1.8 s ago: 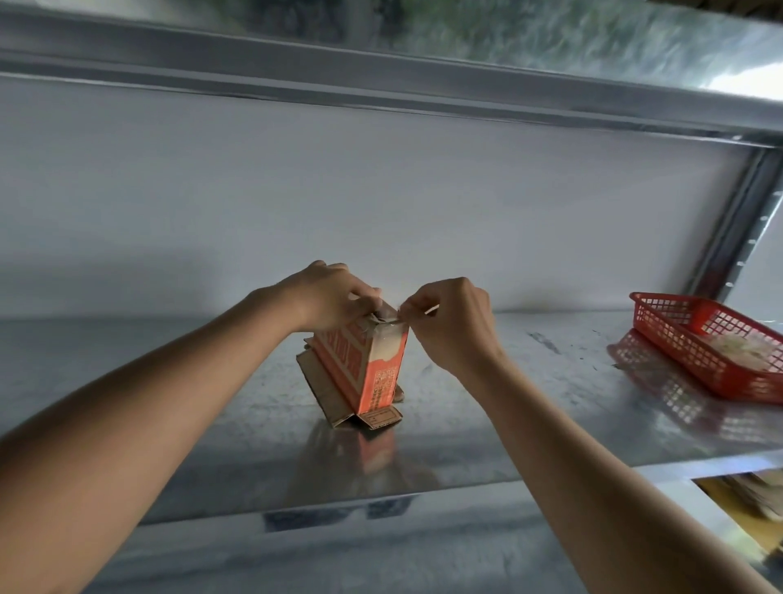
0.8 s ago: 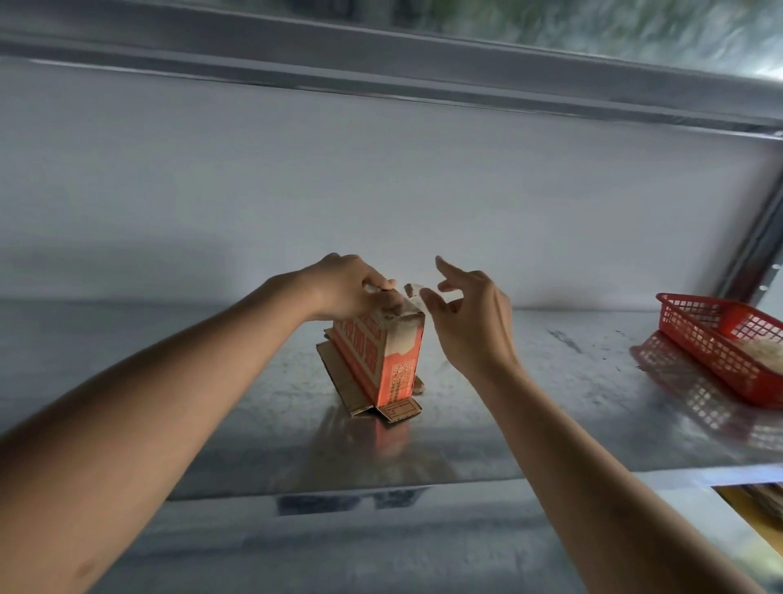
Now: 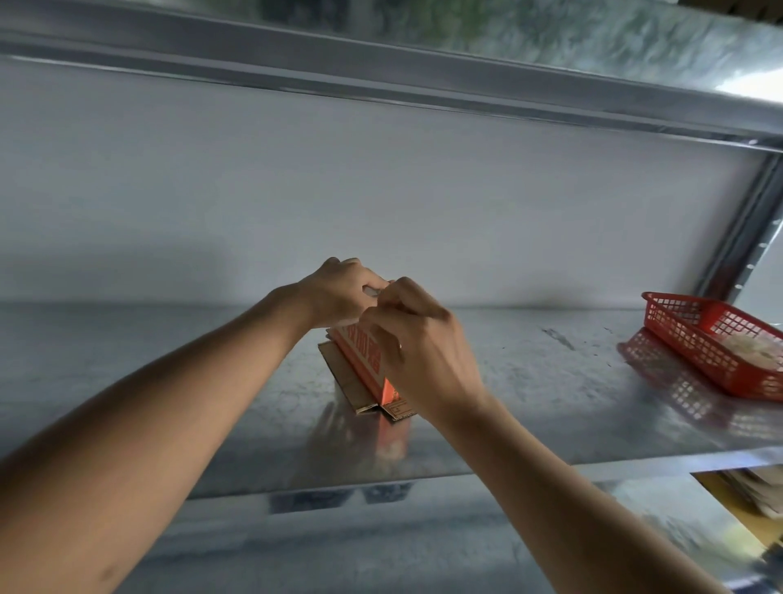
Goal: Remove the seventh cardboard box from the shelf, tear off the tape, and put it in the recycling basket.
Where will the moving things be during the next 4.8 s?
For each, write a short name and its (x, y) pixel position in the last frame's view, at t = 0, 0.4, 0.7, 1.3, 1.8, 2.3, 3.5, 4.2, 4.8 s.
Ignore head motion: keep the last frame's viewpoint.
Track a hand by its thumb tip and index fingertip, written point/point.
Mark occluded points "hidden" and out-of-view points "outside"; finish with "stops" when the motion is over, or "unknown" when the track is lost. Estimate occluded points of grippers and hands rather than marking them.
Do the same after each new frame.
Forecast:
small orange cardboard box: (365, 356) (378, 352) (378, 350) (371, 356) (352, 360) (374, 352) (374, 355) (401, 358) (570, 370)
piece of clear tape: (413, 304) (410, 311) (395, 315) (380, 325) (331, 327) (388, 310) (380, 307) (445, 304) (631, 313)
left hand: (380, 297)/(386, 310) (394, 295)/(393, 289) (394, 292)/(397, 303) (391, 296)/(392, 282) (391, 293)/(400, 291) (380, 301)/(392, 299) (375, 294)/(381, 307) (437, 307)/(436, 308) (604, 316)/(597, 313)
right hand: (378, 314)/(369, 324) (423, 289)/(433, 280) (394, 307)/(408, 317) (389, 323)/(382, 320) (355, 329)/(348, 338) (386, 303)/(399, 299) (389, 303)/(392, 299) (455, 295)/(452, 288) (640, 304)/(652, 302)

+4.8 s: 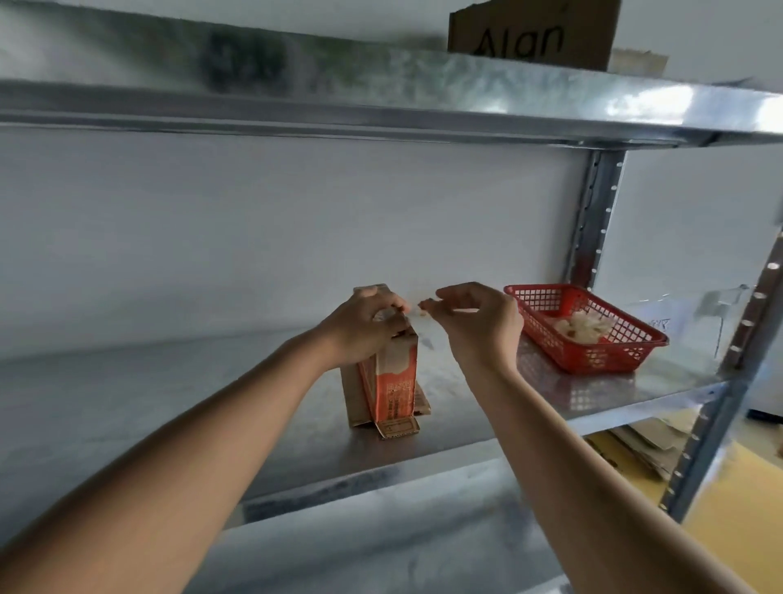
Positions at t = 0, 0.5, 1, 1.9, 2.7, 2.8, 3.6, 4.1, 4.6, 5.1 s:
small orange cardboard box: (388, 371) (473, 355) (493, 350) (499, 348) (503, 349) (503, 349) (504, 349) (498, 353) (445, 349) (413, 348)
piece of clear tape: (422, 309) (557, 308) (556, 322) (557, 313) (566, 311) (569, 314) (566, 314) hidden hidden hidden
left hand: (409, 315)/(412, 312) (491, 302)/(494, 299) (511, 300)/(516, 299) (522, 298)/(530, 300) (528, 300)/(535, 302) (528, 302)/(535, 302) (534, 302)/(540, 303) (486, 295)/(504, 294) (471, 319)/(463, 296) (394, 309)/(440, 304)
right hand: (429, 298)/(438, 296) (558, 302)/(556, 299) (554, 320)/(560, 301) (559, 311)/(563, 293) (584, 303)/(571, 294) (591, 319)/(570, 305) (589, 314)/(576, 298) (506, 321)/(500, 297) (501, 328)/(489, 303) (465, 314)/(452, 310)

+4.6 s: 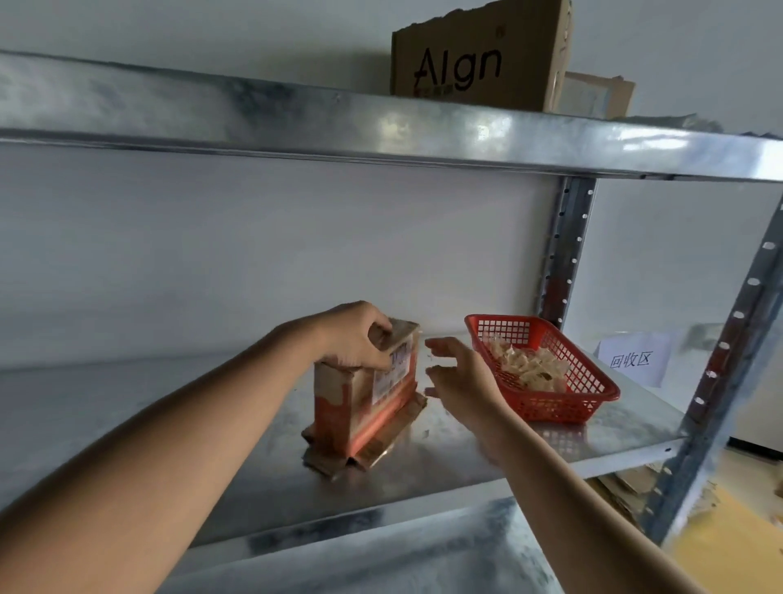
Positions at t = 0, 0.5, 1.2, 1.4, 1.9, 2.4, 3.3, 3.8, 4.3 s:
small orange cardboard box: (366, 392) (334, 388) (314, 407) (314, 408) (315, 409) (314, 407) (317, 410) stops
piece of clear tape: hidden hidden (314, 382) (314, 382) (314, 382) (324, 376) (328, 373) (338, 374) (340, 369)
left hand: (394, 362)/(395, 333) (317, 344)/(366, 341) (330, 355)/(354, 340) (330, 354)/(356, 343) (328, 352)/(357, 343) (333, 358)/(361, 339) (332, 354)/(336, 361) (337, 353)/(360, 345) (336, 353)/(355, 361)
right hand: (433, 370)/(424, 341) (395, 353)/(383, 347) (335, 404)/(334, 362) (352, 395)/(348, 376) (339, 379)/(329, 361) (335, 379)/(327, 371) (345, 365)/(336, 368) (348, 377)/(343, 369) (364, 369)/(353, 375)

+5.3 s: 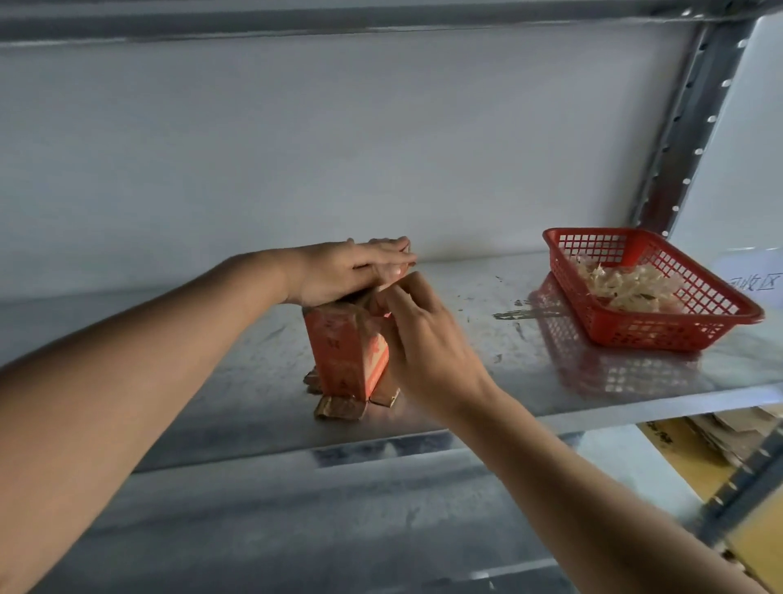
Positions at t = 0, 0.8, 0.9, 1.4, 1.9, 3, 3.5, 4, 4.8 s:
small orange cardboard box: (349, 342) (373, 328) (372, 326) (377, 322) (367, 322) (364, 329) (358, 327) (365, 322) (366, 322)
piece of clear tape: (376, 304) (421, 289) (427, 284) (421, 302) (429, 268) (388, 294) (393, 286) (422, 278) (392, 283)
left hand: (400, 271)/(419, 260) (394, 275)/(393, 251) (397, 276)/(411, 254) (410, 268)/(440, 267) (406, 267)/(434, 269) (396, 267)/(421, 271) (386, 262)/(413, 261) (401, 258)/(424, 257) (399, 254)/(424, 266)
right hand: (374, 312)/(372, 305) (427, 288)/(446, 296) (433, 288)/(448, 293) (432, 312)/(440, 313) (440, 270)/(443, 262) (389, 301)/(394, 293) (403, 294)/(397, 272) (427, 273)/(432, 264) (393, 281)/(383, 240)

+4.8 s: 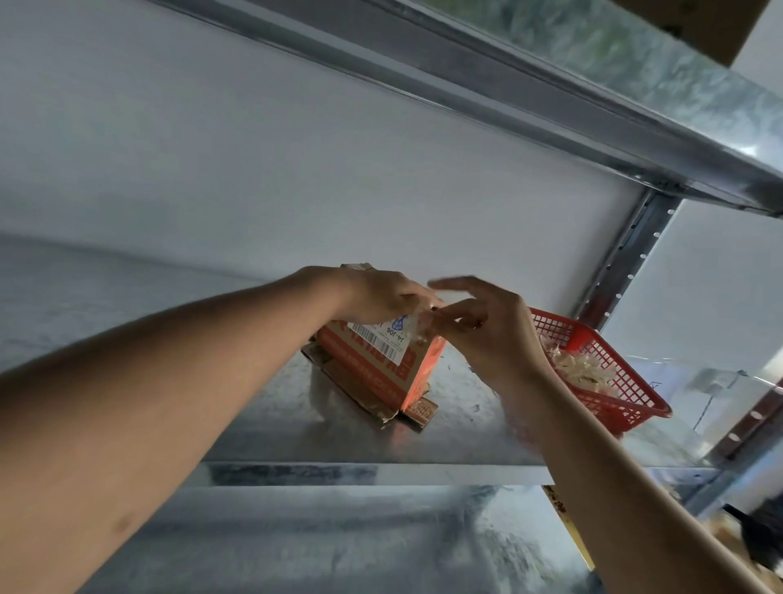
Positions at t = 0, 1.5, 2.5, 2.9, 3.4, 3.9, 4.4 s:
small orange cardboard box: (378, 349) (377, 347) (549, 384) (548, 386) (537, 382) (515, 379) (523, 389)
piece of clear tape: (427, 321) (446, 319) (594, 360) (587, 361) hidden hidden hidden
left hand: (428, 296)/(440, 311) (446, 313)/(449, 310) (590, 388)/(599, 353) (583, 385)/(582, 354) (589, 372)/(569, 325) (523, 378)/(520, 317) (578, 387)/(514, 340)
right hand: (428, 319)/(430, 282) (460, 324)/(455, 320) (592, 362)/(608, 355) (592, 356)/(614, 381) (613, 348)/(604, 339) (559, 376)/(552, 337) (553, 355)/(538, 330)

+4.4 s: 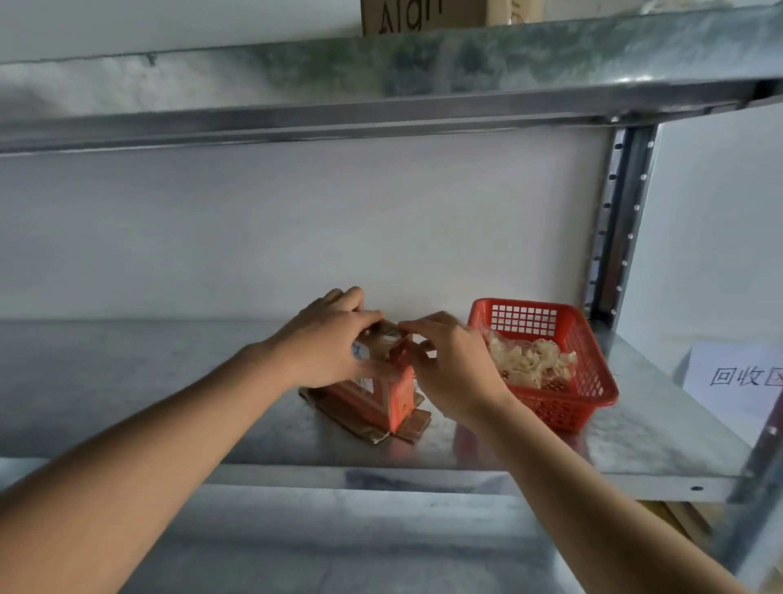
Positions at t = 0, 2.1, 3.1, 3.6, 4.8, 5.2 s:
small orange cardboard box: (367, 385) (347, 374) (348, 371) stops
left hand: (406, 375)/(385, 337) (398, 367)/(382, 340) (393, 372)/(384, 329) (385, 371)/(387, 329) (378, 367)/(387, 333) (377, 367)/(383, 334)
right hand: (413, 346)/(394, 321) (393, 329)/(393, 334) (401, 362)/(407, 341) (394, 368)/(401, 355) (377, 357)/(388, 359) (380, 364)/(389, 361)

